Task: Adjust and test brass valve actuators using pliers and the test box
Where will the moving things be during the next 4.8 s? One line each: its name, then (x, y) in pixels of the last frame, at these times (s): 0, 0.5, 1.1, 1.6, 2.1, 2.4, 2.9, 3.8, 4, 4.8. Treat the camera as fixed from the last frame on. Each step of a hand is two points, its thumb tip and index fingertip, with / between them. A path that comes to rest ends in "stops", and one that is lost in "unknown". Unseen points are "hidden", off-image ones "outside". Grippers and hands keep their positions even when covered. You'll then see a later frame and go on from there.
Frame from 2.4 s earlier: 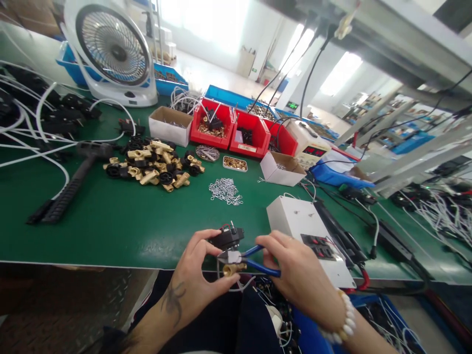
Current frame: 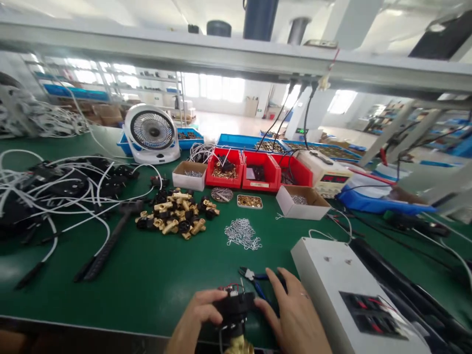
black actuator with brass valve: (235, 320) (286, 339) outside outside (306, 353) outside (312, 353) (284, 353) (280, 353) (254, 340)
blue-handled pliers: (256, 280) (264, 286) (264, 286) (264, 286) (264, 286) (264, 286) (264, 286) (264, 286) (264, 286) hidden
left hand: (227, 339)/(222, 314) outside/(288, 335) outside (271, 353)/(275, 318) outside/(281, 339) outside/(265, 321) outside outside/(265, 315) outside/(272, 315) (237, 315)/(256, 311)
right hand: (261, 295)/(268, 274) (305, 346)/(296, 281) outside/(313, 313) outside/(303, 307) (344, 351)/(304, 301) (347, 350)/(300, 300) (348, 349)/(312, 301) (337, 251)/(334, 249) (324, 257)/(322, 256) (257, 305)/(264, 284)

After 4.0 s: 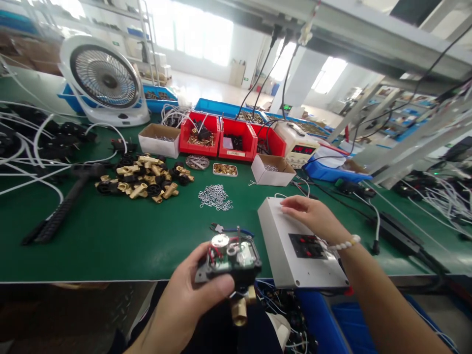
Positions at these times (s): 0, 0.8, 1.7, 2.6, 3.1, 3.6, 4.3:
black actuator with brass valve: (232, 268) (211, 261) (206, 254) (220, 261) (224, 268) (224, 274) (231, 278)
blue-handled pliers: (229, 231) hidden (325, 276) (253, 276) hidden hidden (232, 243)
left hand: (235, 270)/(231, 247) (197, 245)/(216, 244) (195, 239)/(207, 232) (207, 241)/(219, 235) (210, 248)/(216, 237) (219, 253)/(223, 241) (239, 279)/(225, 247)
right hand: (281, 208)/(281, 208) (225, 250)/(233, 235) (271, 266)/(268, 257) (264, 270)/(256, 265) (231, 252)/(233, 231) (234, 280)/(234, 242) (278, 212)/(276, 206)

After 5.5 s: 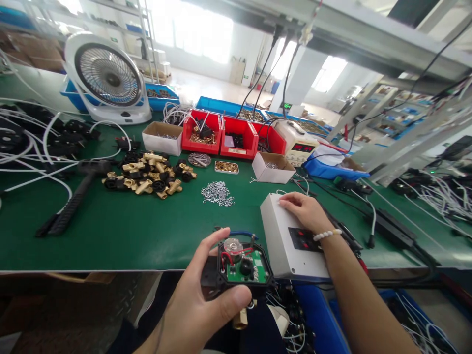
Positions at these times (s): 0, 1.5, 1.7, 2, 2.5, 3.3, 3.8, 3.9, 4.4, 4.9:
black actuator with brass valve: (236, 272) (247, 286) (246, 276) (245, 264) (240, 261) (241, 261) (234, 256) (235, 256) (230, 256) (225, 257)
left hand: (249, 277)/(228, 234) (271, 313)/(240, 254) unknown
right hand: (279, 202)/(279, 203) (283, 196)/(284, 206) (284, 193)/(286, 208) (283, 193)/(286, 208) (282, 192)/(285, 208) (283, 191)/(285, 208) (285, 188)/(286, 208) (284, 190)/(286, 207) (283, 196)/(286, 208) (282, 198)/(284, 208)

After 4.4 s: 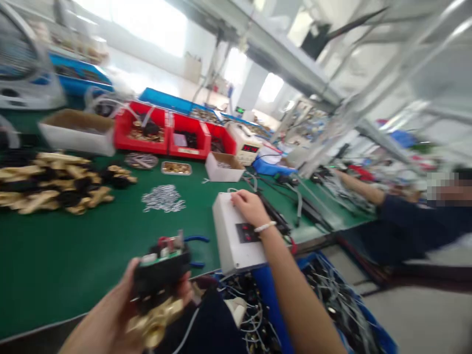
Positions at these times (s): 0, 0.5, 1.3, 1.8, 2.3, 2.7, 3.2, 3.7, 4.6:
black actuator with brass valve: (169, 266) (164, 268) (165, 266) (108, 293) (91, 307) (161, 260) (172, 245) (161, 260) (166, 267)

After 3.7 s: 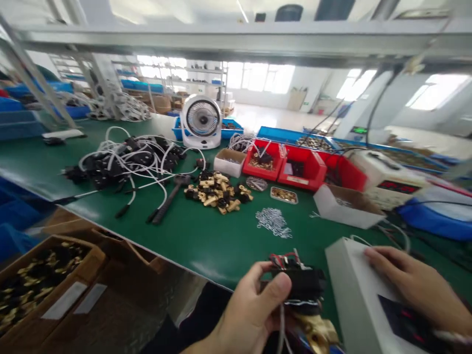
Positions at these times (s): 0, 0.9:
black actuator with brass valve: (297, 295) (306, 306)
left hand: (289, 275)/(291, 267) (286, 274)/(311, 288)

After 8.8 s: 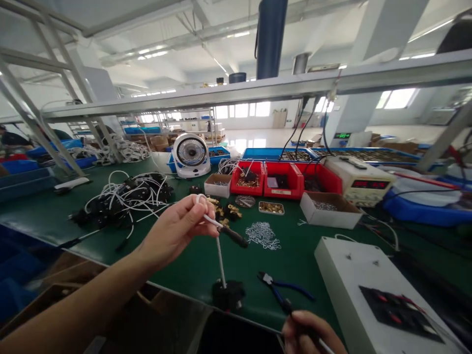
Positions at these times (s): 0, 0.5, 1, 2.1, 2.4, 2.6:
black actuator with white cable: (229, 295) (221, 259) hidden (214, 250) stops
left hand: (205, 202)/(209, 214) (232, 297)/(239, 311) unknown

